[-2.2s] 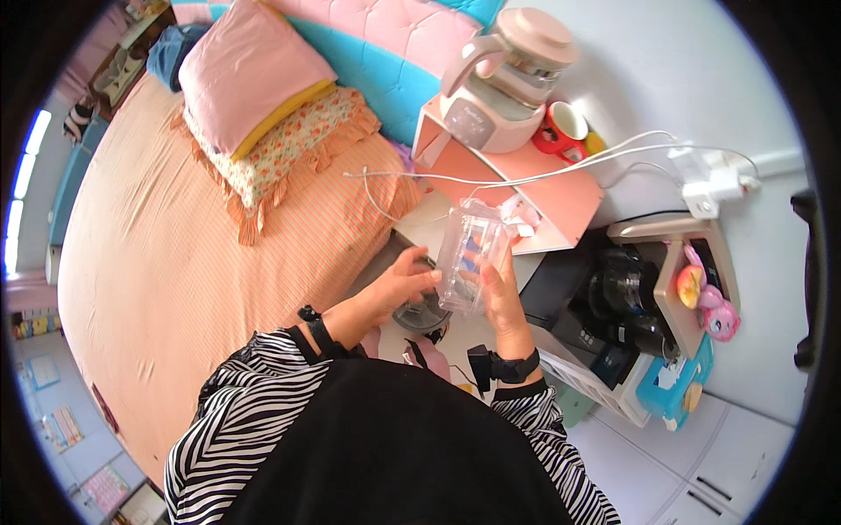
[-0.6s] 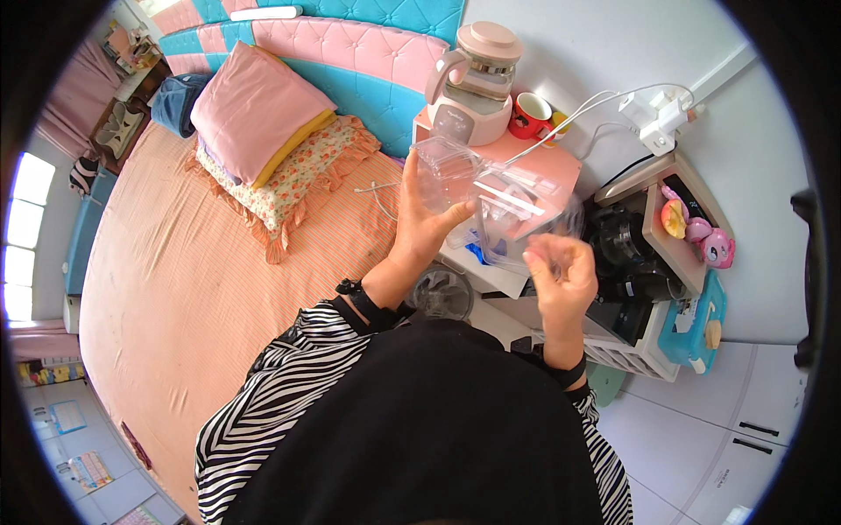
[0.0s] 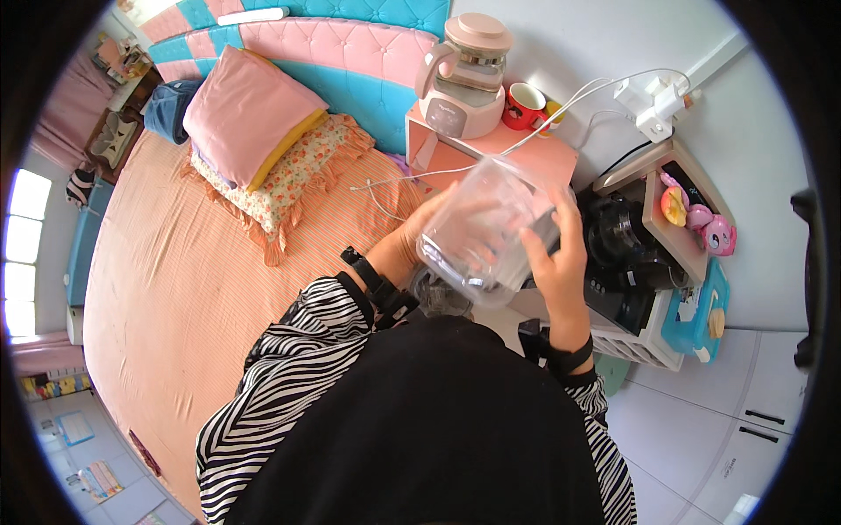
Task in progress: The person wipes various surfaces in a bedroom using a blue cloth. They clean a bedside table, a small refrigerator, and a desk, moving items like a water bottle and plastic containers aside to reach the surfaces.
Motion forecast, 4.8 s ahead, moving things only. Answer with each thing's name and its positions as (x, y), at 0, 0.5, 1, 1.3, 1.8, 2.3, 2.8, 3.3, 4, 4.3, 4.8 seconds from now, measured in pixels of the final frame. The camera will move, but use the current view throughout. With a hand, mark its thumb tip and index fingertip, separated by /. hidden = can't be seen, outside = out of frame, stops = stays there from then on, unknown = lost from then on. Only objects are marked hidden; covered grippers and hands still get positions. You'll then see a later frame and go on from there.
clear plastic clamshell container: (486, 230) (521, 250) (523, 239) (511, 245) (476, 271) (474, 289) (470, 290) (465, 274) (409, 182) (398, 210) (450, 306)
left hand: (462, 188)/(501, 203) (471, 207)/(499, 241) (477, 252)/(490, 228) (473, 243)/(486, 218) (472, 233)/(483, 226) (465, 255)/(474, 250) (469, 253)/(473, 251) (454, 249)/(465, 235) (368, 169)/(392, 176) (358, 199)/(383, 205) (449, 272)/(458, 257)
right hand: (529, 231)/(544, 201) (569, 220)/(566, 230) (542, 234)/(537, 253) (540, 240)/(536, 242) (533, 255)/(533, 225) (511, 256)/(517, 258) (513, 260)/(515, 268) (507, 247)/(515, 245) (518, 200)/(512, 186) (440, 223)/(451, 186) (470, 283)/(467, 261)

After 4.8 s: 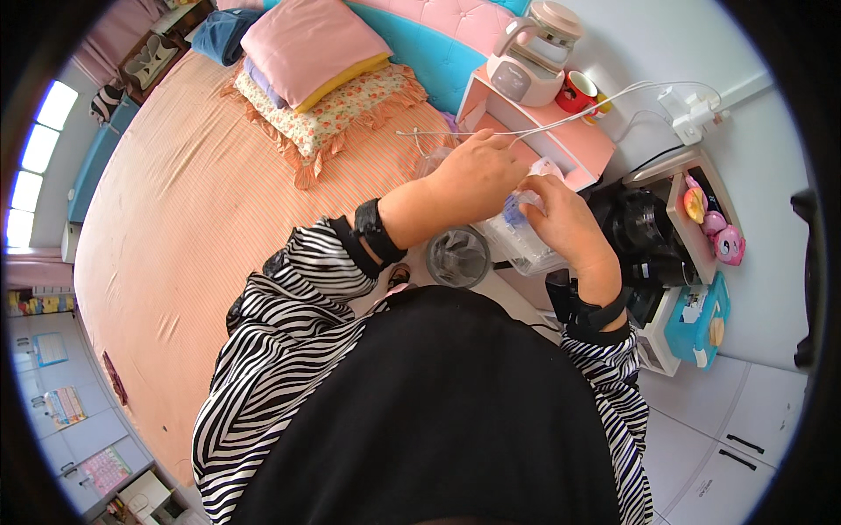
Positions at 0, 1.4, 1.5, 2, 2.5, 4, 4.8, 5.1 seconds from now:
clear plastic clamshell container: (506, 223) (529, 205) (521, 212) (519, 241) (519, 215) (469, 167) (480, 162) (485, 167)
wad of white tissues: (547, 171) (547, 171) (547, 171) (547, 171) (547, 171) (535, 177) (487, 141) (489, 149)
left hand: (515, 186)/(525, 175) (498, 178)/(496, 165) (485, 204)/(474, 201) (497, 216)/(493, 206) (496, 141)/(481, 126) (461, 159)/(461, 149) (479, 154)/(476, 149) (473, 151)/(472, 148)
right hand: (527, 206)/(526, 187) (556, 210)/(552, 206) (548, 219)/(544, 215) (538, 256)/(543, 253) (537, 217)/(546, 217) (539, 190)/(546, 184) (493, 165)/(490, 157) (517, 165)/(521, 168)

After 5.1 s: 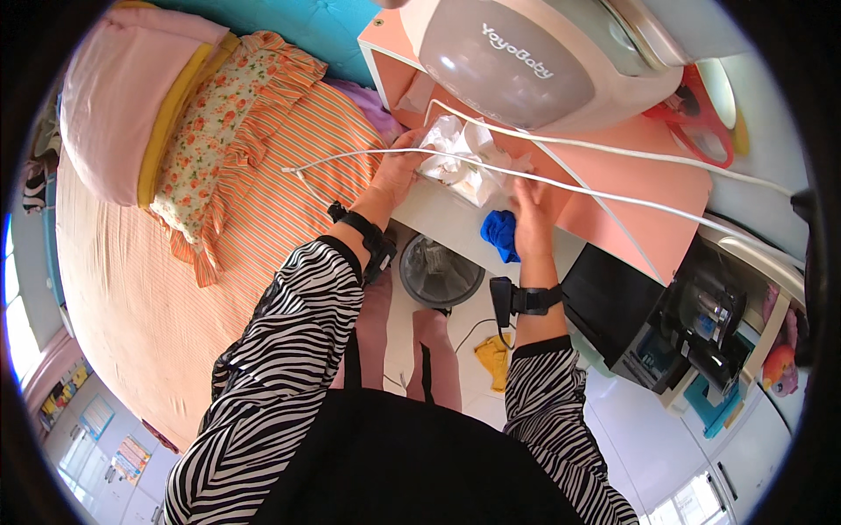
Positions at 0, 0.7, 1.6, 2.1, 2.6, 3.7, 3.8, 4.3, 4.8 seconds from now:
clear plastic clamshell container: (460, 171) (445, 179) (398, 197) (388, 193) (393, 201) hidden hidden hidden hidden
blue cloth: (499, 232) (499, 232) (499, 232) (499, 232) (499, 232) (506, 231) (510, 236) (541, 233) (517, 231)
wad of white tissues: (460, 157) (444, 178) (381, 231) (383, 232) (386, 238) hidden hidden hidden hidden
small crumpled white tissue: (518, 167) (518, 167) (515, 170) (513, 172) hidden hidden (446, 188) (446, 188) (465, 185)
left hand: (432, 148)/(432, 133) (425, 166)/(423, 159) (356, 219)/(357, 209) (354, 220)/(357, 210) (363, 226)/(364, 214) (474, 169)/(475, 151) (496, 204)/(507, 188) (487, 201)/(488, 198) (463, 205)/(469, 184)
right hand: (517, 177)/(524, 168) (484, 189)/(488, 191) (464, 122)/(475, 105) (510, 175)/(505, 176) (497, 206)/(508, 190) (500, 252)/(510, 230) (496, 254)/(506, 233) (530, 240)/(544, 227) (502, 242)/(515, 223)

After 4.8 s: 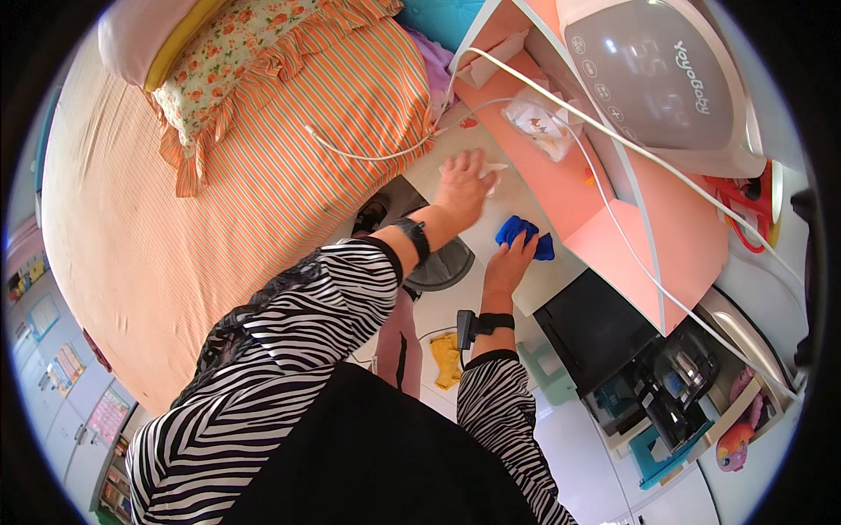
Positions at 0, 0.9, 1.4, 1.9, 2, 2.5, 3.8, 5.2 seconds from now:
blue cloth: (524, 236) (505, 221) (497, 201) (470, 162) (474, 163) (476, 176) (476, 174) (523, 262)
small crumpled white tissue: (491, 175) (425, 147) (392, 204) (385, 184) (383, 180) (375, 158) hidden (323, 190)
white charging cable: (591, 122) (591, 122) (591, 122) (591, 122) (591, 122) (576, 120) (557, 141) (608, 165)
orange striped bed sheet: (197, 236) (197, 236) (197, 236) (197, 236) (135, 231) (126, 219) (142, 230) (142, 230)
left hand: (483, 193)/(496, 175) (413, 165)/(419, 149) (383, 214)/(385, 202) (410, 144)/(414, 131) (397, 151)/(410, 132) (384, 137)/(390, 128) (366, 180)/(350, 161) (326, 161)/(321, 144)
right hand: (505, 243)/(523, 228) (494, 243)/(499, 221) (485, 212)/(497, 194) (464, 188)/(467, 163) (463, 187)/(466, 163) (457, 194)/(456, 176) (458, 198)/(455, 174) (497, 260)/(501, 241)

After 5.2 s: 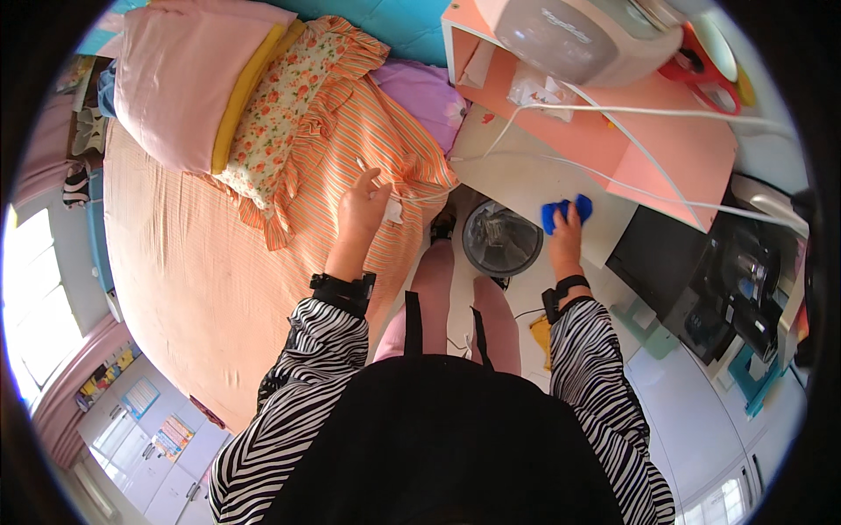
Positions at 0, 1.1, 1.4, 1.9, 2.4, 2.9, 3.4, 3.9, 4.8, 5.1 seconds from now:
blue cloth: (566, 213) (598, 337) (581, 343) (558, 365) (537, 379) (536, 385) (531, 387) (681, 339) (641, 286) (622, 295)
small crumpled white tissue: (393, 210) (549, 336) (545, 325) (539, 308) (498, 278) hidden hidden hidden hidden hidden
white charging cable: (578, 108) (487, 32) stops
left hand: (388, 187)/(378, 175) (574, 320)/(568, 303) (578, 335)/(583, 318) (542, 307)/(545, 292) (507, 263)/(496, 264) (470, 95)/(432, 63) (483, 288)/(486, 267) (611, 233)/(624, 216) (608, 267)/(617, 257) (602, 292)/(614, 269)
right hand: (558, 226)/(556, 208) (613, 324)/(602, 324) (596, 337)/(586, 325) (568, 361)/(565, 352) (545, 376)/(544, 367) (544, 382)/(542, 375) (539, 384)/(542, 378) (677, 341)/(686, 345) (633, 285)/(638, 283) (635, 299)/(637, 290)

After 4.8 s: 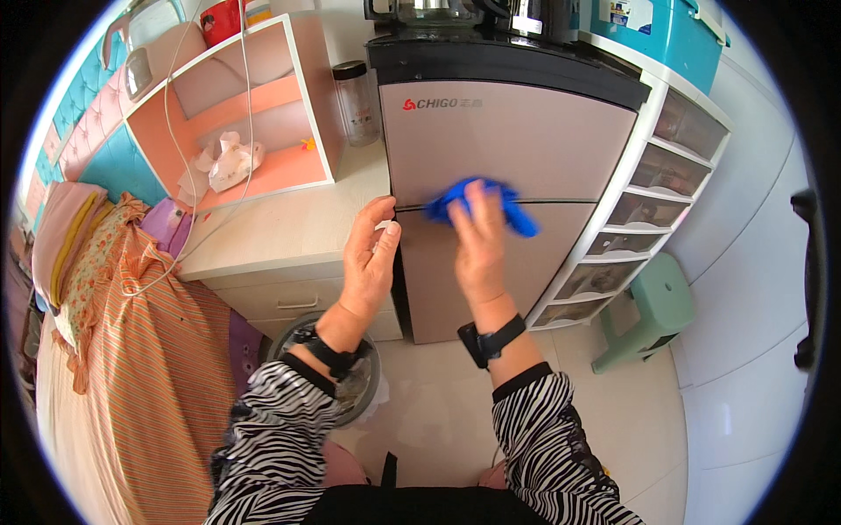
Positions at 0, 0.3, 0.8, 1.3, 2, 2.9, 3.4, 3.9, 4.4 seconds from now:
blue cloth: (481, 206) (481, 252) (445, 238) (608, 109) (585, 97) (625, 109) (424, 68) (384, 157) (403, 63)
left hand: (390, 226)/(387, 203) (406, 250)/(402, 220) (432, 238)/(435, 221) (337, 206)/(320, 181) (344, 212)/(326, 192) (347, 218)/(330, 196) (362, 214)/(345, 192) (402, 199)/(365, 144) (398, 57)/(390, 45)
right hand: (476, 224)/(468, 205) (500, 228)/(482, 215) (464, 248)/(471, 218) (590, 116)/(622, 104) (575, 120)/(583, 90) (615, 122)/(631, 104) (447, 89)/(408, 74) (388, 135)/(378, 118) (487, 31)/(481, 20)

